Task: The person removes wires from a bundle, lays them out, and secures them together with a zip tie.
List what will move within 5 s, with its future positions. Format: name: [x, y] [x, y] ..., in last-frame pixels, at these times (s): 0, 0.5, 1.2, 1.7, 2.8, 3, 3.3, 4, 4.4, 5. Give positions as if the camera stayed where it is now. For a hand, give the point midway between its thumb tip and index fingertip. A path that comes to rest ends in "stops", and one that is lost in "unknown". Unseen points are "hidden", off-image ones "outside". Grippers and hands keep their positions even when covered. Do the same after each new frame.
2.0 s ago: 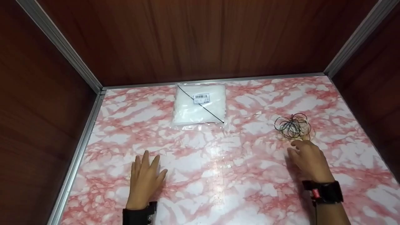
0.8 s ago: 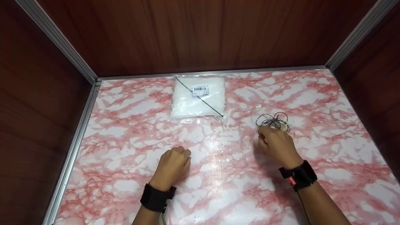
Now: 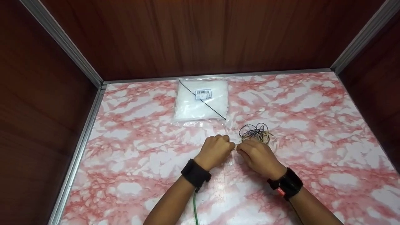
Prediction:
tangled bundle of wires: [254, 134] [252, 134] [238, 133] [209, 139] [206, 139] [200, 138] [185, 138] [161, 137] [159, 131] [148, 136]
orange-yellow wire: hidden hidden hidden [244, 142] [248, 141] [246, 141] [243, 140] [243, 138] [253, 145] [248, 153]
left hand: [234, 145] [223, 144] [215, 143] [201, 141] [199, 140] [193, 140] [181, 141] [155, 141] [168, 139] [219, 144]
right hand: [240, 149] [249, 148] [261, 146] [274, 144] [285, 142] [284, 142] [285, 143] [289, 140] [285, 143] [270, 149]

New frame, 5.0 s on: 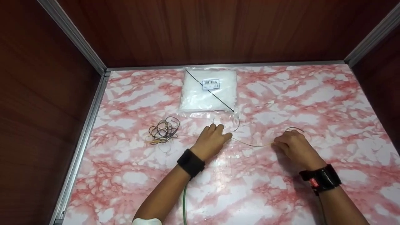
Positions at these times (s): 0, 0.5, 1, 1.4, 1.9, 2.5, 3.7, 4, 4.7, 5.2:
tangled bundle of wires: [164, 130] [164, 130] [164, 130] [164, 130] [164, 130] [153, 129] [178, 123] [181, 123] [179, 122] [171, 124]
orange-yellow wire: [256, 146] [247, 139] [245, 137] [243, 140] [243, 136] [242, 140] stops
white wire: hidden hidden hidden hidden hidden hidden hidden hidden [209, 120] [219, 122]
left hand: [226, 136] [202, 135] [185, 137] [177, 139] [180, 142] [179, 128] [196, 121] [203, 125] [191, 129] [180, 129]
right hand: [280, 144] [289, 142] [301, 140] [303, 138] [298, 139] [297, 139] [262, 139] [223, 127] [230, 123] [259, 119]

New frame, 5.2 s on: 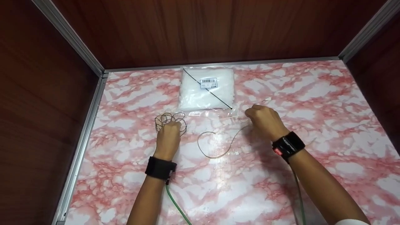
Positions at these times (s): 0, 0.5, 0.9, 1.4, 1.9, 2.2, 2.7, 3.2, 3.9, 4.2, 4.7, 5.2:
tangled bundle of wires: [170, 122] [166, 119] [163, 120] [165, 120] [163, 121] [163, 121] [163, 121] [164, 119] [180, 129] [195, 133] [194, 129] [191, 128]
white wire: [217, 117] [234, 118] [242, 121] [258, 122] [260, 132] [262, 136] [260, 140] [253, 149] stops
black wire: hidden hidden hidden hidden hidden hidden hidden hidden hidden [205, 117] [201, 115] [201, 109]
left hand: [179, 128] [172, 126] [169, 126] [171, 127] [183, 135] [186, 135] [190, 136] [176, 122] [191, 116] [200, 119] [187, 116] [175, 115]
right hand: [256, 115] [275, 117] [289, 119] [306, 123] [325, 132] [317, 133] [312, 134] [309, 130] [242, 124] [212, 117] [220, 111] [231, 104]

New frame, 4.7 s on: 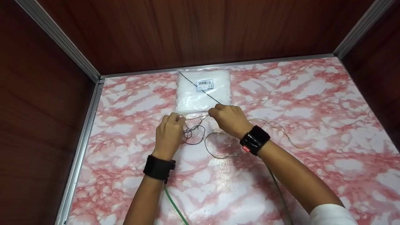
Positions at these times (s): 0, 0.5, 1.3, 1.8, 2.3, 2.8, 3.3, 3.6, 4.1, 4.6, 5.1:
tangled bundle of wires: [192, 132] [188, 131] [173, 130] [178, 131] [171, 127] [171, 127] [171, 127] [173, 127] [176, 129] [193, 121] [190, 121]
black wire: [198, 117] [197, 111] [216, 108] [237, 114] [255, 132] [254, 135] [252, 136] [251, 128] stops
left hand: [184, 119] [172, 118] [163, 119] [171, 122] [189, 140] [193, 138] [195, 141] [185, 125] [180, 119] [191, 112] [189, 112]
right hand: [217, 113] [227, 105] [270, 98] [306, 107] [321, 124] [314, 128] [306, 126] [303, 122] [270, 117] [216, 114] [210, 109]

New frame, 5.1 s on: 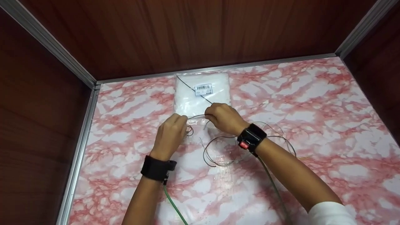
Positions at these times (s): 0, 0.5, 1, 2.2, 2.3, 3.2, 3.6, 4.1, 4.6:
tangled bundle of wires: [189, 129] [182, 138] [178, 131] [168, 126] [168, 125] [166, 127] stops
black wire: [198, 116] [204, 116] [216, 117] [230, 124] [231, 124] [234, 127] stops
left hand: [188, 120] [180, 125] [174, 126] [170, 131] [170, 131] [167, 132] [166, 132] [164, 132] [161, 132]
right hand: [209, 116] [227, 112] [254, 111] [290, 117] [291, 118] [300, 120] [303, 121] [306, 121] [308, 120]

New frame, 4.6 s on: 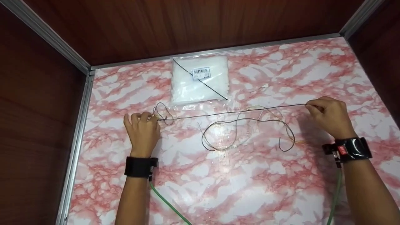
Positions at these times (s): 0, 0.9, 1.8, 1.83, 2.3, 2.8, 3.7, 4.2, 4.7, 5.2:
tangled bundle of wires: [162, 114] [160, 116] [160, 116] [160, 116] [159, 112] [171, 118] [207, 113] [206, 103] [209, 111] [217, 111]
black wire: [234, 112] [240, 120] [241, 131] [241, 132] [245, 136] stops
pale yellow-green wire: hidden hidden hidden hidden hidden hidden hidden [204, 95] [214, 90] [223, 86]
left hand: [158, 117] [166, 130] [173, 132] [174, 131] [173, 122] [165, 113] [207, 98] [196, 98] [191, 99] [188, 99]
right hand: [309, 103] [314, 109] [304, 116] [304, 116] [304, 117] [298, 114] [218, 101] [219, 92] [250, 80] [271, 72]

